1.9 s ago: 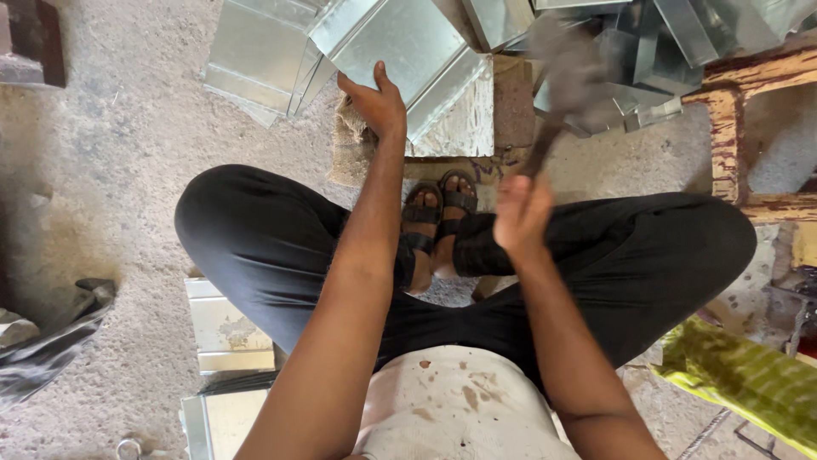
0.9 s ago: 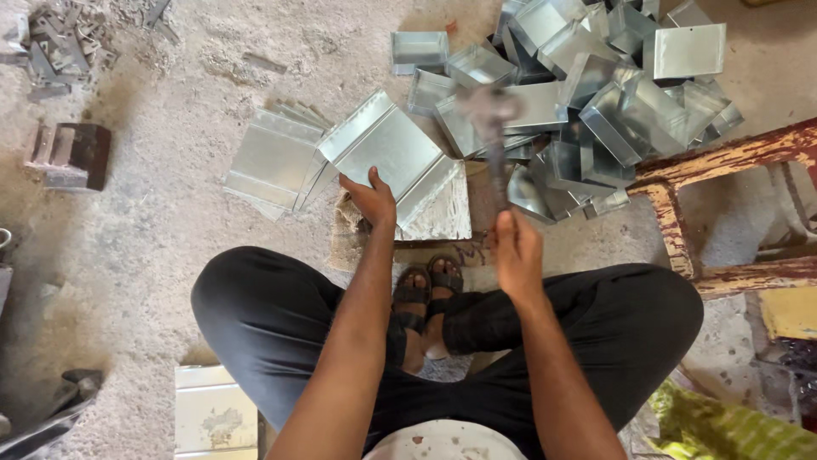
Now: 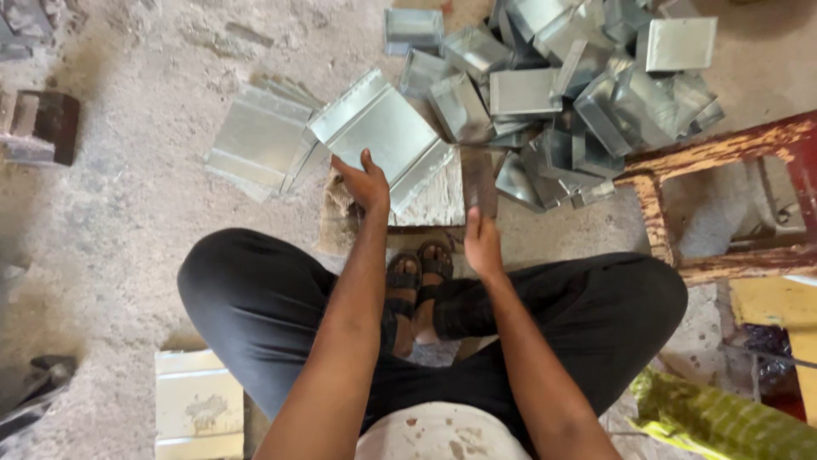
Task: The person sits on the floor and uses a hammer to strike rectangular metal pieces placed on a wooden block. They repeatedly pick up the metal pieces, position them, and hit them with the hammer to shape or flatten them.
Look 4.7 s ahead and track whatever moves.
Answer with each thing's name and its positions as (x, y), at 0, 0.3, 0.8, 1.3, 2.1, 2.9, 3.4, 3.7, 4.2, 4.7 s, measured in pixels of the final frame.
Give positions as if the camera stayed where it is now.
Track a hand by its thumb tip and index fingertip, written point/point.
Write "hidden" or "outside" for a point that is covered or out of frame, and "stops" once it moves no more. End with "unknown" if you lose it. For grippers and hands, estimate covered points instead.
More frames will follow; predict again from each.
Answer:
hammer with dark handle: (474, 169) (508, 146) (465, 176) (476, 156) (456, 173) (453, 201) (471, 208) stops
ridged rectangular metal sheet: (379, 137) (379, 136) (374, 128) (376, 126) (367, 117) (377, 126) (397, 139) (397, 179) (406, 169) (444, 175)
left hand: (365, 154)/(333, 156) (367, 150)/(333, 152) (365, 149)/(332, 149) (365, 142)/(332, 143) (359, 141)/(328, 144) (349, 139)/(322, 141) (339, 136)/(323, 128) (332, 139)/(334, 119) (406, 139)/(399, 114) (341, 140)/(279, 139)
right hand: (475, 206)/(470, 215) (498, 198)/(486, 212) (471, 200)/(472, 215) (477, 208)/(468, 228) (462, 222)/(459, 233) (445, 240)/(463, 222) (487, 236)/(484, 236) (491, 239)/(488, 240) (490, 238)/(489, 235) (492, 241)/(486, 226)

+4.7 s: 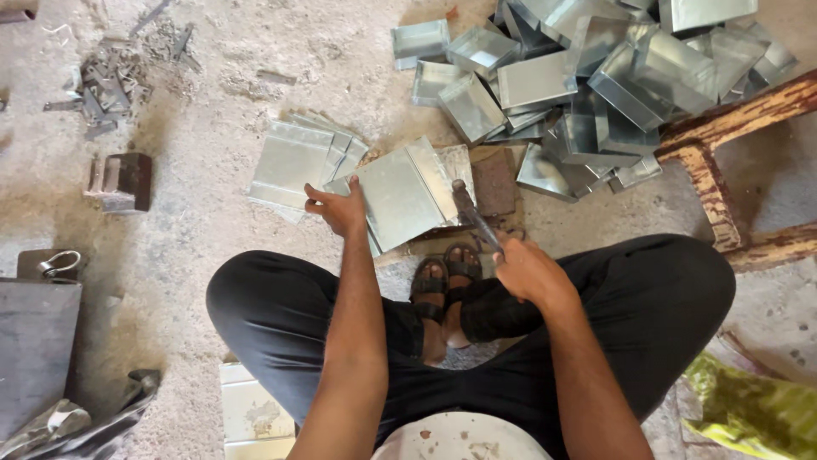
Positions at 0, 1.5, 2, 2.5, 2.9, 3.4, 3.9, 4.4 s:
hammer with dark handle: (479, 222) (458, 198) (466, 193) (461, 189) (467, 188) (457, 178) (458, 184) (445, 176)
ridged rectangular metal sheet: (401, 194) (403, 192) (428, 186) stops
left hand: (355, 179)/(301, 187) (327, 183)/(344, 185) (360, 231)/(358, 236) (407, 288)/(385, 279) (407, 265)/(379, 255) (407, 276)/(373, 262) (404, 262)/(373, 254) (387, 264)/(357, 262)
right hand: (497, 256)/(494, 241) (484, 206)/(491, 219) (480, 190)/(489, 199) (479, 188)/(481, 196) (487, 190)/(492, 199) (451, 199)/(452, 190) (453, 204)/(454, 199) (465, 191)/(465, 192)

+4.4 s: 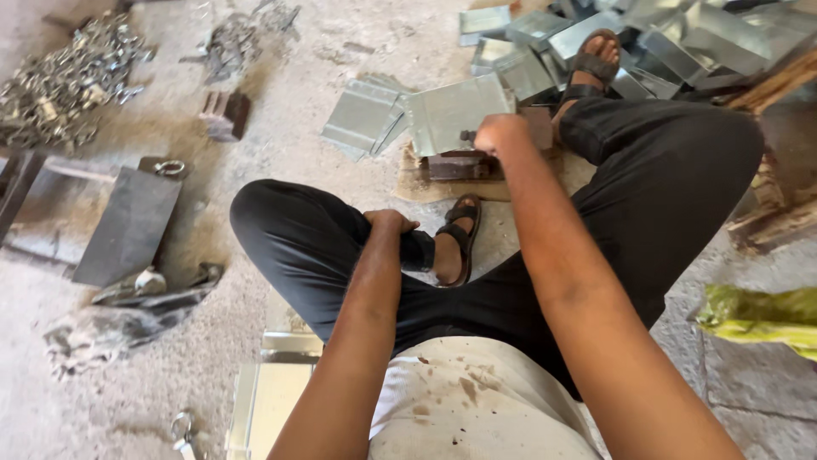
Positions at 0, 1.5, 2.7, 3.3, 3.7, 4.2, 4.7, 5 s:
hammer with dark handle: (475, 137) (492, 139) (465, 173) (489, 132) (468, 117) (500, 133) (485, 147) (482, 155)
ridged rectangular metal sheet: (457, 114) (457, 114) (416, 82) (384, 94) (383, 110) (386, 119) stops
left hand: (418, 225)/(393, 225) (353, 171)/(327, 147) (408, 138)/(378, 133) (389, 150)/(361, 136) (391, 159)/(360, 146) stops
right hand: (491, 150)/(491, 154) (509, 152)/(512, 157) (461, 179)/(479, 180) (489, 128)/(489, 149) (470, 116)/(479, 129) (491, 141)/(498, 161) (478, 144)/(488, 162) (479, 151)/(491, 168)

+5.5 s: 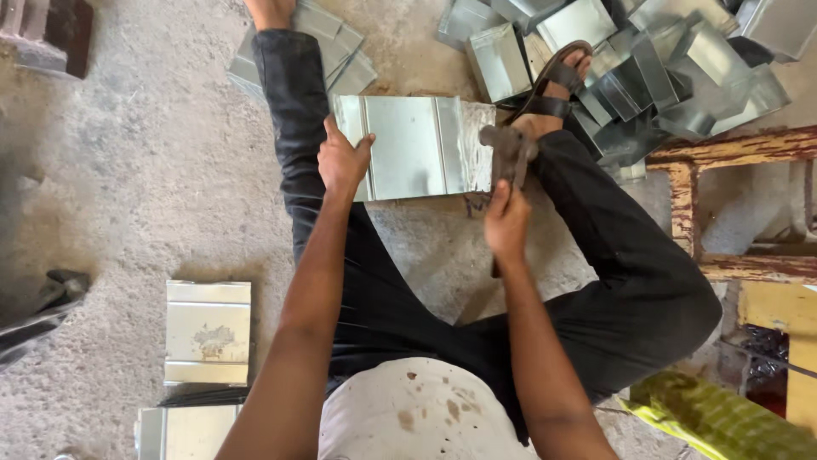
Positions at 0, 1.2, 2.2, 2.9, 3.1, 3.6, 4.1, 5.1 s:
hammer with dark handle: (504, 176) (505, 191) (475, 196) (481, 192) (482, 188) (731, 355) (638, 157) (569, 200)
ridged rectangular metal sheet: (401, 147) (403, 130) (428, 114) stops
left hand: (372, 138)/(333, 119) (374, 119)/(331, 94) (397, 121)/(367, 107) (403, 140)/(371, 125) stops
right hand: (495, 194)/(492, 202) (504, 200)/(495, 215) (472, 204)/(474, 198) (478, 199)/(479, 207) (481, 196)/(475, 213) (694, 349)/(686, 281) (617, 204)/(586, 197) (528, 221)/(519, 221)

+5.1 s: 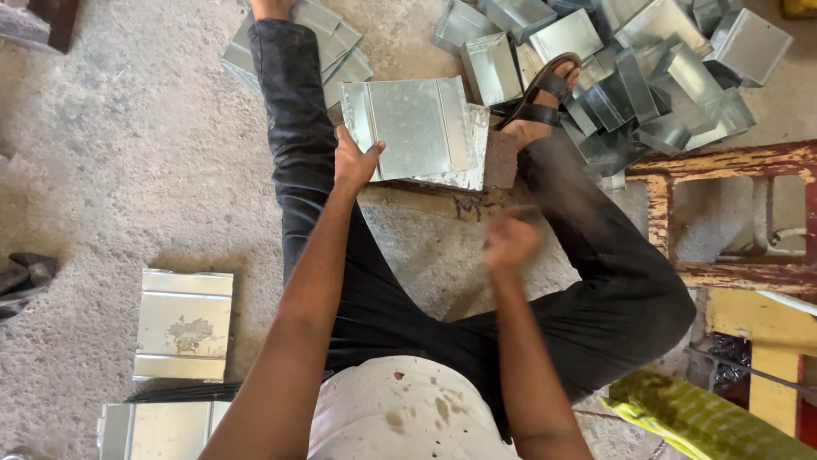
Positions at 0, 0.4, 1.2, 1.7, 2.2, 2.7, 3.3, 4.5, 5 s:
hammer with dark handle: (549, 204) (701, 199) (684, 266) (638, 161) (499, 173) (488, 190) (562, 210) (686, 219) (533, 144)
ridged rectangular metal sheet: (407, 128) (409, 130) (406, 139) (409, 138) (410, 142) (406, 146) stops
left hand: (381, 145)/(351, 131) (384, 144)/(354, 129) (382, 154)/(355, 140) (384, 155)/(356, 141) (382, 157)/(353, 142) (381, 162)/(352, 148) stops
right hand: (511, 224)/(501, 225) (683, 233)/(618, 220) (634, 272)/(601, 229) (615, 216)/(578, 208) (503, 207)/(490, 227) (480, 221)/(473, 227) (529, 221)/(514, 212) (623, 239)/(592, 212) (529, 193)/(512, 214)

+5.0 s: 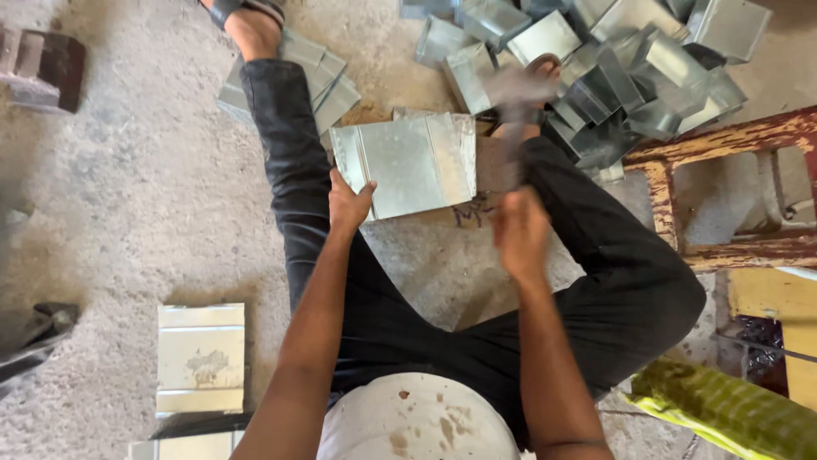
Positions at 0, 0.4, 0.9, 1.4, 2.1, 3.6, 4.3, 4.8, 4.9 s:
hammer with dark handle: (516, 147) (488, 172) (670, 232) (571, 140) (576, 146) (671, 216) (645, 158) (501, 131) (584, 115)
ridged rectangular metal sheet: (401, 166) (403, 164) (403, 174) (406, 187) stops
left hand: (374, 184)/(343, 170) (375, 183)/(346, 172) (376, 191)/(347, 180) (376, 199)/(351, 186) (377, 201)/(349, 189) stops
right hand: (517, 196)/(505, 219) (471, 201)/(473, 204) (600, 243)/(578, 201) (555, 206)/(531, 204) (556, 207)/(530, 212) (620, 242)/(586, 210) (585, 208)/(554, 186) (509, 181)/(496, 200) (557, 175)/(529, 177)

